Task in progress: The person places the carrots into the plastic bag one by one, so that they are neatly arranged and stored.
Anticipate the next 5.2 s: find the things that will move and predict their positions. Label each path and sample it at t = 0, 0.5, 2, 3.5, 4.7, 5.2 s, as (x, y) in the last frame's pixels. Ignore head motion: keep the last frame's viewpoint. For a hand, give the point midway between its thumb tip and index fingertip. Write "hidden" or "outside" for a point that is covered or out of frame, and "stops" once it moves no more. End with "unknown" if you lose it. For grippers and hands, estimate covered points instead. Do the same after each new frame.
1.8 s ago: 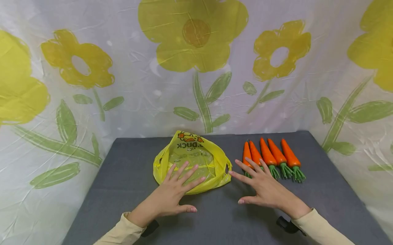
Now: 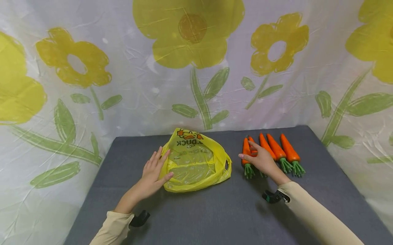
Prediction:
orange toy carrot: (247, 152) (246, 153) (239, 154) (240, 154) (236, 150) (232, 147)
right hand: (240, 147) (241, 147) (235, 152) (235, 152) (232, 147) (228, 145)

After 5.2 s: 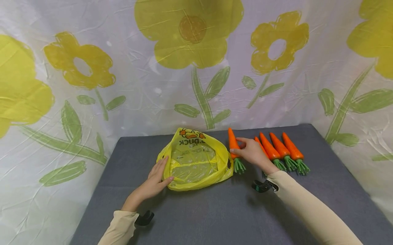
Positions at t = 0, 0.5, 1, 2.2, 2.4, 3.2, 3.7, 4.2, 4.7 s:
orange toy carrot: (233, 146) (231, 145) (225, 146) (205, 152) (201, 153) (190, 154) (185, 156) (180, 157) (178, 159)
right hand: (230, 144) (227, 144) (221, 144) (200, 150) (197, 151) (186, 153) (180, 154) (176, 155) (174, 158)

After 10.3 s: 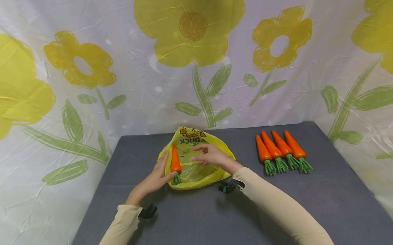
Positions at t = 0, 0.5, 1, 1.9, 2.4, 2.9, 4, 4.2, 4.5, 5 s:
orange toy carrot: (263, 151) (263, 151) (263, 151) (263, 151) (262, 152) (251, 150) (241, 149) (244, 149) (248, 149) (247, 150)
right hand: (188, 154) (203, 147) (226, 141) (256, 141) (258, 143) (252, 145) (238, 146) (241, 146) stops

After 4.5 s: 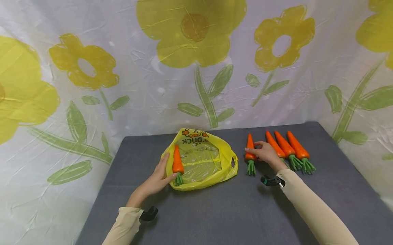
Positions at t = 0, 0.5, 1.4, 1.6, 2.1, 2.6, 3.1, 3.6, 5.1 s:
orange toy carrot: (250, 150) (249, 150) (249, 150) (249, 150) (247, 147) (241, 145) (231, 146) (221, 148) (195, 158)
right hand: (246, 146) (244, 147) (245, 148) (244, 148) (243, 144) (237, 142) (228, 142) (217, 145) (191, 155)

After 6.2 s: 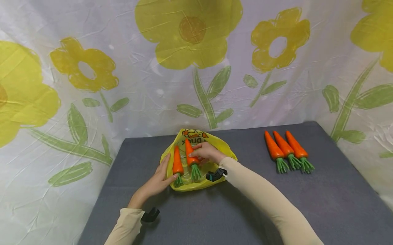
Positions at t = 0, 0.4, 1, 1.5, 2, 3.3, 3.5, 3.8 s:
right hand: (187, 152) (186, 154) (184, 156) stops

